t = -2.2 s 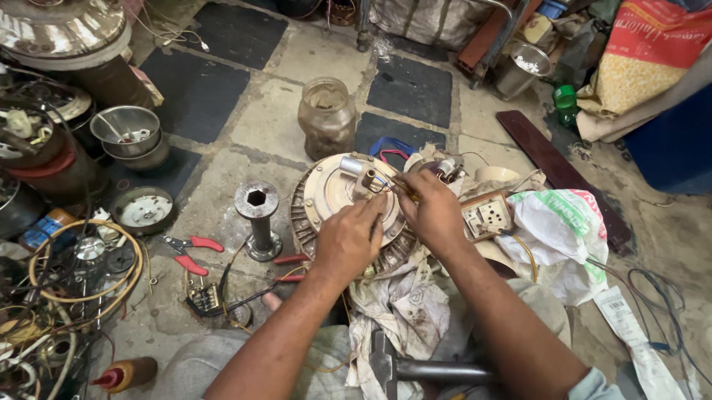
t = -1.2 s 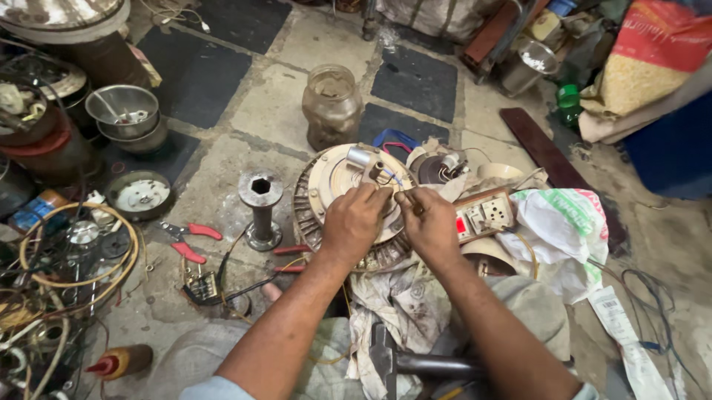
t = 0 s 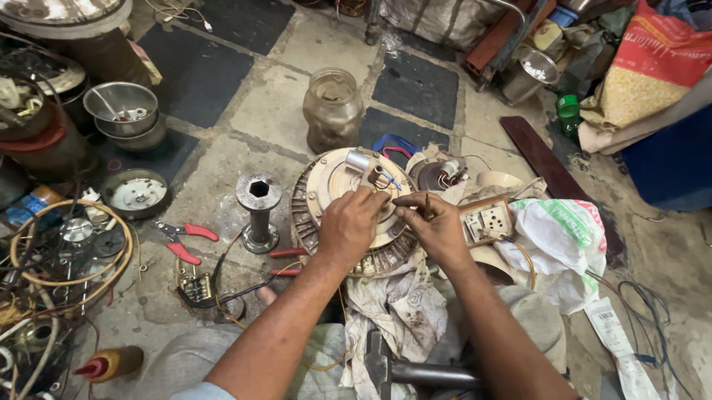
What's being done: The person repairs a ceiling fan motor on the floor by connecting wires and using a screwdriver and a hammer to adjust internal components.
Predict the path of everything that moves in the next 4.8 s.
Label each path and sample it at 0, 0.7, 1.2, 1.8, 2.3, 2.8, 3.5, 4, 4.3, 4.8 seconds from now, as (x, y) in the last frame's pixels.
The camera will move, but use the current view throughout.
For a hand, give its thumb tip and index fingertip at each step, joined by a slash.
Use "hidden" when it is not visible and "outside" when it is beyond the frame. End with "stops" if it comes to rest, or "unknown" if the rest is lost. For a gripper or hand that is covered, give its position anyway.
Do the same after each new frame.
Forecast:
small yellow screwdriver: (427, 207) (411, 200) (415, 204) (390, 199) (398, 193) (410, 203) (413, 200) (410, 205) (409, 223) (391, 223)
left hand: (378, 208)/(387, 194) (349, 192)/(345, 179) (355, 202)/(358, 154) (364, 205)/(363, 193) (357, 205)/(353, 192) (349, 201)/(347, 160) (362, 199)/(370, 169) (367, 199)/(371, 176) (371, 201)/(367, 181) (376, 203)/(368, 181)
right hand: (398, 211)/(398, 202) (401, 197)/(410, 204) (384, 205)/(389, 199) (371, 205)/(369, 195) (373, 203)/(369, 196) (381, 203)/(387, 194) (384, 192)/(392, 189) (385, 196)/(393, 195) (400, 226)/(408, 206) (388, 233)/(391, 213)

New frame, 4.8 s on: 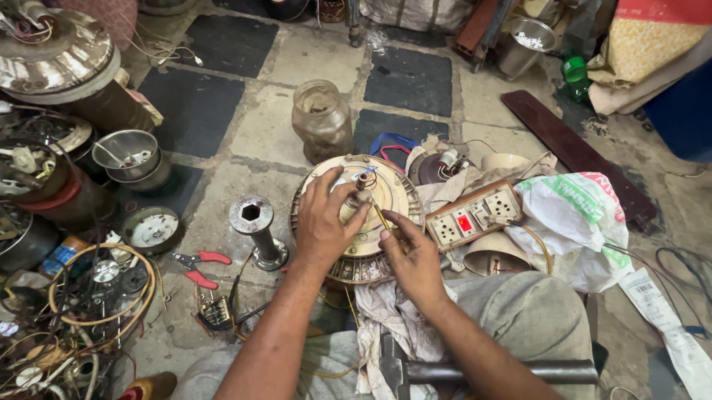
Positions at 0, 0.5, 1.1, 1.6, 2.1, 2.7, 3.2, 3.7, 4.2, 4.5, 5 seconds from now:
small yellow screwdriver: (386, 224) (388, 228) (386, 221) (385, 217) (389, 220) (404, 191) (397, 192) (395, 192) (401, 210) (377, 227) (372, 223)
right hand: (383, 236)/(386, 215) (381, 236)/(386, 214) (395, 222)/(385, 216) (391, 225)/(386, 218) (384, 230)/(388, 213) (376, 194)/(376, 199) (373, 197)/(374, 200) (370, 196)/(370, 199) (403, 224)/(396, 204) (380, 245)/(378, 227) (376, 239)/(372, 220)

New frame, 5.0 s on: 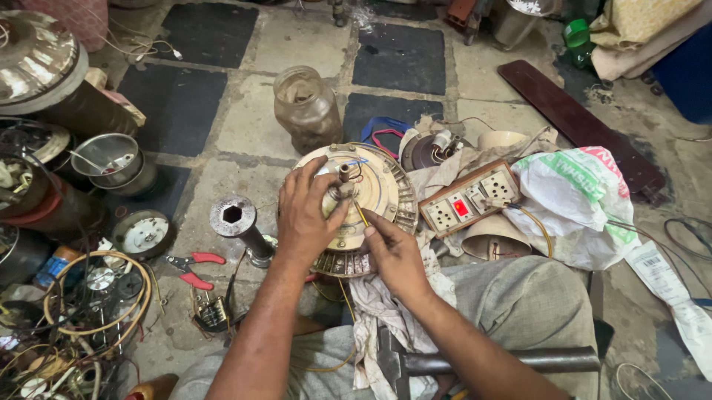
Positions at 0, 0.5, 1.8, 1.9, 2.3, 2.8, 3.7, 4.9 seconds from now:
small yellow screwdriver: (363, 217) (366, 214) (382, 210) (400, 198) (395, 183) (389, 178) (383, 187) (386, 188)
right hand: (367, 233)/(363, 213) (366, 229)/(366, 214) (378, 217)/(382, 210) (379, 202)/(383, 197) (373, 188)/(374, 187) (364, 195)/(367, 190) stops

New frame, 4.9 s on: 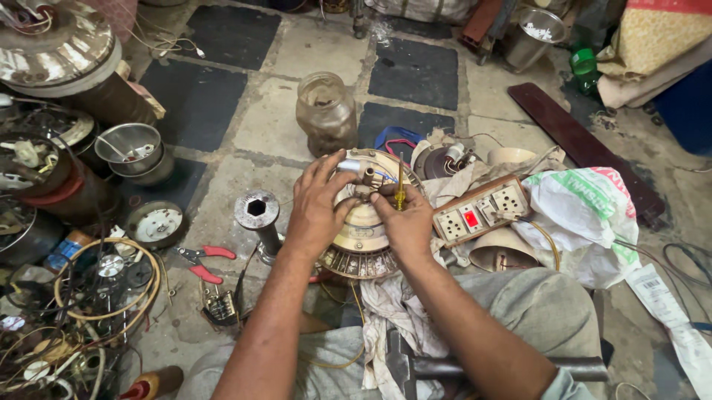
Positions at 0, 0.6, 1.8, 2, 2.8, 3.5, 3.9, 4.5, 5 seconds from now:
small yellow screwdriver: (400, 189) (401, 192) (403, 199) (395, 213) (377, 220) (382, 235) (382, 239) (411, 182) (395, 182)
right hand: (375, 196)/(379, 189) (375, 195)/(382, 191) (380, 198)/(386, 194) (395, 227)/(389, 209) (381, 231)/(375, 215) (387, 225)/(377, 226) (383, 226)/(375, 226) (394, 188)/(391, 193) (377, 189)/(380, 202)

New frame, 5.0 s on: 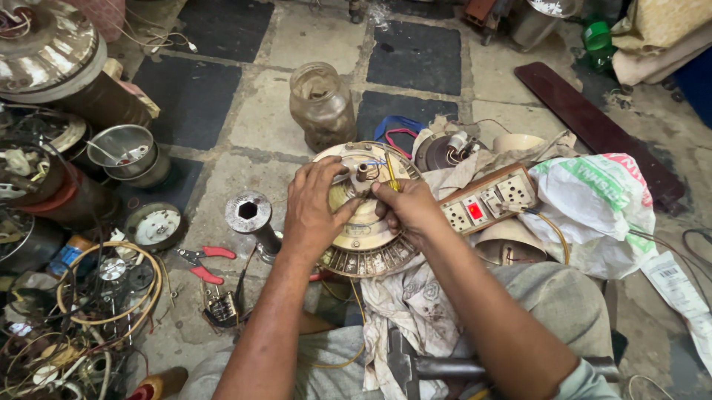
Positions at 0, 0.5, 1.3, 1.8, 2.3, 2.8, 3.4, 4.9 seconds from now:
cream ceiling fan motor: (360, 209) (360, 208) (364, 193) (378, 163) (349, 213) (360, 200) stops
small yellow screwdriver: (393, 177) (388, 178) (400, 184) (390, 184) (379, 184) (383, 217) (387, 219) (374, 204)
left hand: (356, 205)/(341, 165) (355, 206)/(341, 166) (371, 195)/(357, 152) unknown
right hand: (374, 185)/(377, 198) (371, 185)/(371, 198) (381, 181)/(381, 193) (426, 167)/(415, 189) (359, 189)/(360, 194) (380, 222)/(381, 201) (380, 223)/(382, 201) (376, 207)/(376, 207)

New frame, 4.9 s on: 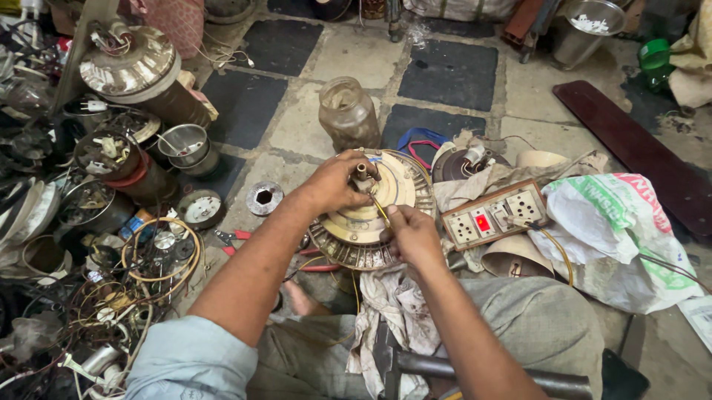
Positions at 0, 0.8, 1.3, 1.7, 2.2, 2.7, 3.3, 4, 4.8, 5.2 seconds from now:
small yellow screwdriver: (382, 211) (380, 208) (380, 207) (393, 229) (398, 212) (400, 170) hidden hidden (393, 175) (391, 173)
left hand: (368, 204)/(373, 174) (368, 202)/(374, 174) (368, 202)/(374, 173) (367, 203)/(374, 175) (366, 206)/(373, 171) (350, 203)/(332, 153) (365, 177)/(364, 165) (361, 189)/(357, 186) (357, 194)/(351, 149) (355, 196)/(349, 148)
right hand: (383, 214)/(384, 215) (382, 211)/(383, 212) (379, 212)/(382, 211) (382, 212)/(380, 215) (389, 214)/(393, 212) (377, 175)/(383, 159) (382, 179)/(378, 164) (374, 185)/(370, 174) stops

